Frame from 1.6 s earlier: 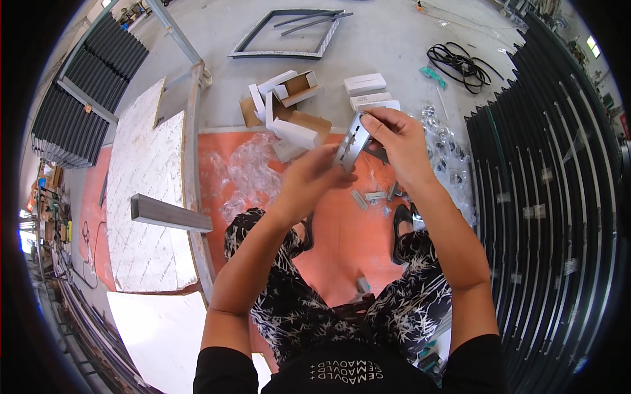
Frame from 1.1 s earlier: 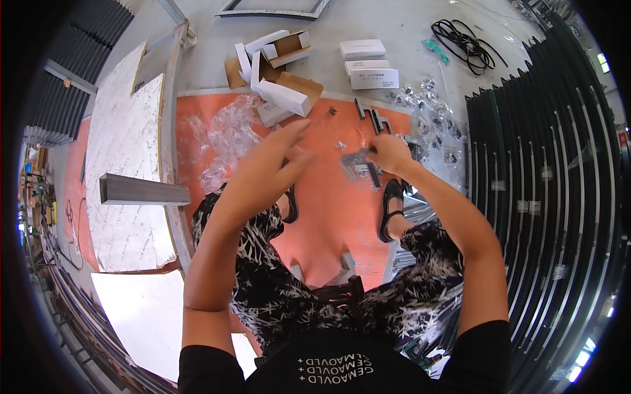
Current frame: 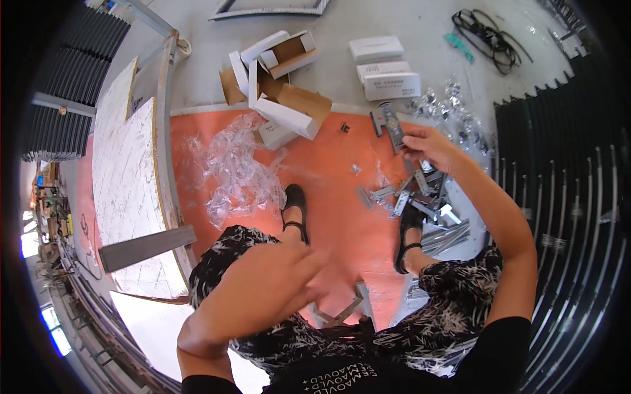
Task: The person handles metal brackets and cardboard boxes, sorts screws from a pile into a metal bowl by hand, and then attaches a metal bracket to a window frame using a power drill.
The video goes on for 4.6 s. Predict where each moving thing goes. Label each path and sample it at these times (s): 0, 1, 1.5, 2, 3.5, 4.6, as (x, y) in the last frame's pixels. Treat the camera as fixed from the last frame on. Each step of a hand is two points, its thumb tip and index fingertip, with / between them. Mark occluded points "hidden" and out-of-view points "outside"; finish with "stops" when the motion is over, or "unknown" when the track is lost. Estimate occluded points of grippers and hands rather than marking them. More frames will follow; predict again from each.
grey metal window handle: (393, 129) (289, 301) (320, 263) (271, 241) (259, 232) (309, 269)
left hand: (319, 296)/(325, 253) (320, 304)/(329, 245) (326, 293)/(325, 251) (280, 271)/(270, 220) (265, 262)/(255, 206) (305, 291)/(307, 249)
right hand: (405, 138)/(400, 139) (361, 257)/(338, 277) (368, 214)/(370, 231) (389, 196)/(386, 195) (363, 158)/(365, 155) (341, 150)/(347, 145)

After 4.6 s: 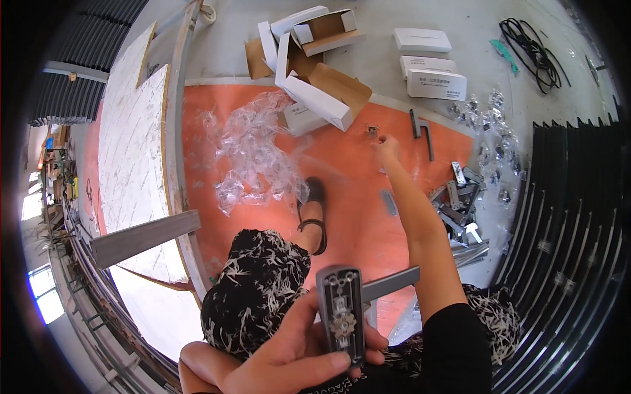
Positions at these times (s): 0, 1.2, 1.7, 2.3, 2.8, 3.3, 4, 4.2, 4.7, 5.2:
grey metal window handle: (343, 315) (419, 360) (461, 354) (455, 303) (420, 290) (430, 310) (424, 289) (429, 290) (425, 290) (436, 304)
slotted silver cover plate: hidden outside (469, 382) (480, 355) (489, 353) (475, 365) (468, 333) (463, 338) (439, 340) (443, 354)
small toothed metal slider: (373, 132) (438, 392) (458, 362) (448, 336) hidden hidden hidden hidden hidden hidden
left hand: (344, 359)/(343, 291) (384, 384)/(431, 332) (416, 383)/(475, 334) (432, 335)/(463, 287) (414, 314)/(434, 262) (429, 343)/(446, 282) (418, 316)/(436, 263) (425, 316)/(443, 267) (420, 321)/(438, 258) (429, 334)/(448, 274)
right hand: (373, 143)/(380, 139) (457, 393)/(467, 390) (458, 373)/(471, 377) (454, 358)/(469, 339) (527, 346)/(510, 302) (494, 365)/(504, 321) (493, 320)/(496, 293) (494, 324)/(495, 299) (475, 335)/(468, 330) (481, 342)/(484, 331)

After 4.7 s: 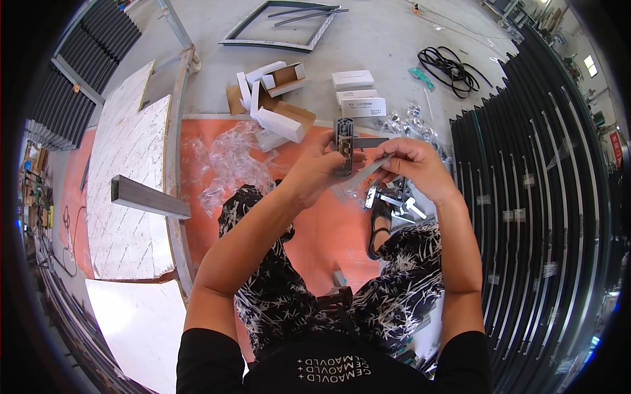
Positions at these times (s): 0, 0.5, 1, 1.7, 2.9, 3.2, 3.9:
grey metal window handle: (344, 147) (353, 156) (340, 133) (342, 129) (337, 131) (336, 131) (329, 136)
slotted silver cover plate: (365, 173) (369, 177) (369, 123) (340, 130) (334, 131) (334, 132) (327, 137)
left hand: (346, 157)/(347, 137) (355, 166)/(357, 147) (345, 143)/(345, 118) (341, 138)/(342, 112) unknown
right hand: (385, 164)/(376, 157) (384, 155)/(380, 147) (391, 142)/(386, 142) (362, 153)/(361, 152) (360, 154)/(361, 154) (360, 154)/(360, 156) (348, 163)/(353, 164)

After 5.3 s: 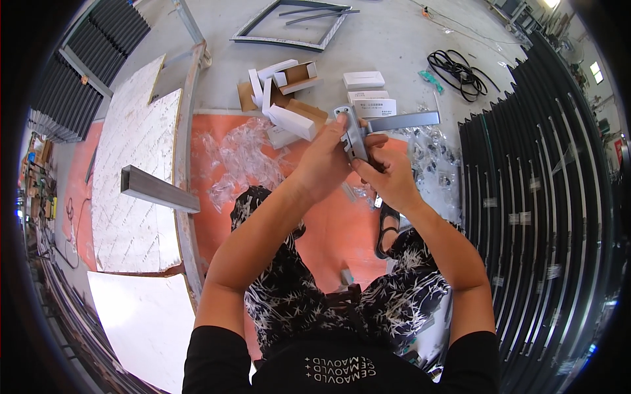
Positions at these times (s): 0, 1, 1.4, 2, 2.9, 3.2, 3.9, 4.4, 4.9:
grey metal window handle: (354, 134) (381, 174) hidden hidden hidden hidden hidden hidden hidden
grey metal window handle: hidden (363, 139) (362, 143) (345, 108) (352, 141) (337, 131) (262, 135) (290, 120) (267, 140)
slotted silver cover plate: (351, 135) (380, 181) hidden hidden hidden hidden hidden hidden hidden
slotted silver cover plate: (349, 192) (349, 192) (349, 192) (349, 192) (349, 192) (349, 192) (349, 192) (341, 158) (368, 154)
left hand: (339, 114)/(366, 124) (287, 116)/(295, 133) (316, 96)/(317, 117) (329, 115)/(330, 115) (360, 164)/(361, 139) (344, 140)/(345, 131) (263, 117)/(269, 115) (288, 107)/(293, 104) (265, 131)/(270, 125)
right hand: (356, 167)/(362, 174) (390, 161)/(392, 159) (372, 152)/(373, 154) (371, 137)/(371, 141) (382, 164)/(379, 157) (362, 149)/(365, 141) (346, 186)/(348, 184) (340, 147)/(338, 147) (356, 139)/(356, 143)

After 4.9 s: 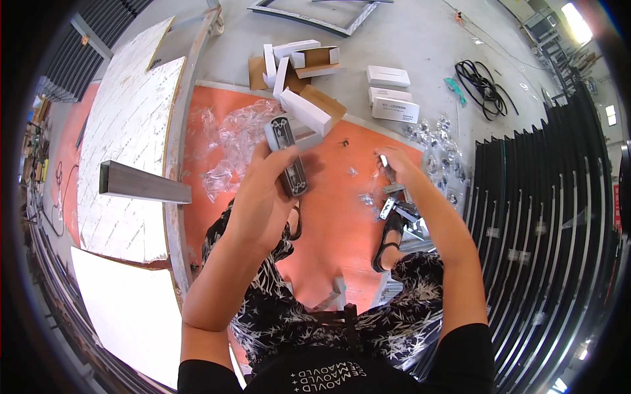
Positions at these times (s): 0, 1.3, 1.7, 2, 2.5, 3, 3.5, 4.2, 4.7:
grey metal window handle: (287, 157) (333, 150) (400, 175) (404, 166) (397, 153) (394, 152) (405, 160) stops
slotted silver cover plate: (387, 168) (407, 181) (433, 200) (431, 187) (423, 176) (422, 174) hidden hidden (423, 158)
small toothed metal slider: hidden (389, 150) (451, 160) (488, 141) (478, 158) (435, 181) (412, 172) (410, 175) hidden
left hand: (289, 151)/(294, 139) (345, 155)/(338, 131) (421, 207)/(410, 168) (423, 199)/(415, 160) (412, 184)/(409, 149) (409, 184)/(402, 147) (418, 197)/(413, 152) (419, 198)/(416, 158) (413, 193)/(414, 152)
right hand: (377, 149)/(377, 154) (393, 152)/(383, 163) (453, 162)/(437, 153) (484, 151)/(480, 139) (484, 160)/(472, 158) (441, 186)/(437, 184) (419, 181)/(424, 185) (416, 180)/(419, 187) (412, 176)/(418, 184)

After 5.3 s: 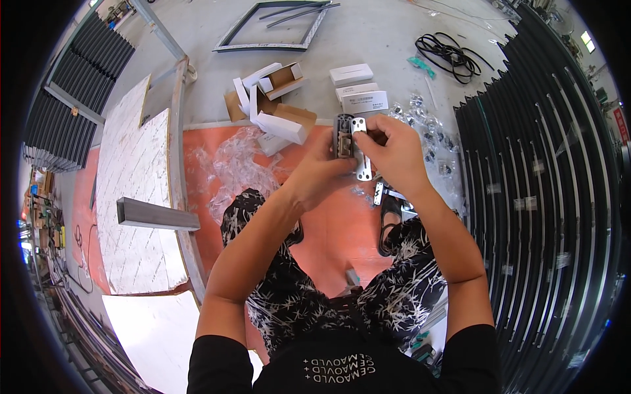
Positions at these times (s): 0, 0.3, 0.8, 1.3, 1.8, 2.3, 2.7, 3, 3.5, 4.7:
grey metal window handle: (344, 138) (342, 141) (338, 139) (335, 128) (318, 124) (332, 127) (333, 129) (332, 129) (330, 135) (332, 135)
slotted silver cover plate: (362, 149) (370, 146) (377, 140) (354, 157) (352, 151) (330, 129) (331, 130) (330, 130) stops
left hand: (354, 164)/(352, 128) (344, 156)/(351, 129) (346, 153)/(352, 125) (339, 145)/(341, 119) (328, 138)/(330, 111) (330, 139)/(333, 112) (330, 144)/(340, 110) (323, 145)/(342, 111) (324, 125)/(339, 119) (323, 126)/(347, 125)
right hand: (360, 135)/(366, 130) (374, 133)/(376, 134) (394, 126)/(387, 113) (376, 141)/(373, 130) (373, 169)/(372, 165) (352, 146)/(352, 148) (348, 149)/(349, 150) (348, 150)/(351, 151) (341, 157)/(345, 159) (334, 168)/(339, 171)

